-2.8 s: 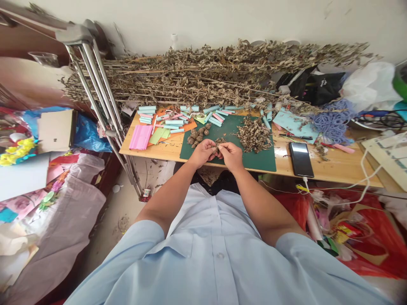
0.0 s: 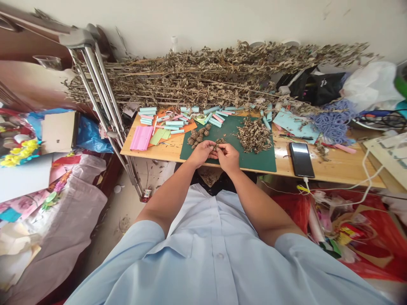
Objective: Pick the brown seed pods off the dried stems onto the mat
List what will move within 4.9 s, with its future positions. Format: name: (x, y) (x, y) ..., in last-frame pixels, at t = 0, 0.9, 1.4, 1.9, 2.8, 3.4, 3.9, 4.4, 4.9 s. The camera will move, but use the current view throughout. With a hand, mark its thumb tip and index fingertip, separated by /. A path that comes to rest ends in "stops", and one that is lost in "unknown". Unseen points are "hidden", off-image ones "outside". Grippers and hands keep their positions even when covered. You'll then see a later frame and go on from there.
right hand: (218, 148)/(217, 146) (214, 149)/(214, 147) (211, 154)/(211, 148) (214, 150)/(213, 148) stops

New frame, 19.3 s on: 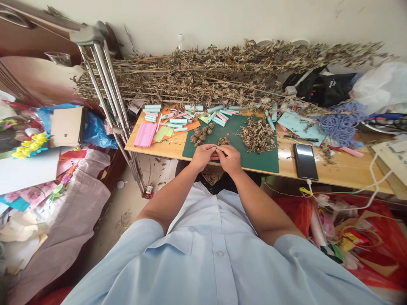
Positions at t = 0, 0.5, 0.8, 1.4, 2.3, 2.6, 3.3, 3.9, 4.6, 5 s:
small dried plant sprig: (216, 148) (217, 150) (217, 148) (216, 149) (215, 150) (216, 150) (223, 142) stops
left hand: (218, 147)/(219, 147) (218, 149)/(219, 150) (219, 149)/(220, 149) (218, 150)/(220, 150) (215, 150)/(218, 147) (217, 151)/(220, 150) (216, 144)/(216, 149) (215, 145)/(215, 149) (216, 142)/(217, 145) (216, 139)/(224, 134)
right hand: (218, 150)/(215, 148) (220, 151)/(217, 151) (220, 149)/(216, 149) (218, 151)/(215, 151) (216, 152)/(214, 148) (218, 152)/(215, 152) (228, 141)/(224, 139) (231, 146)/(224, 141) (232, 146)/(231, 143) (232, 144)/(230, 144)

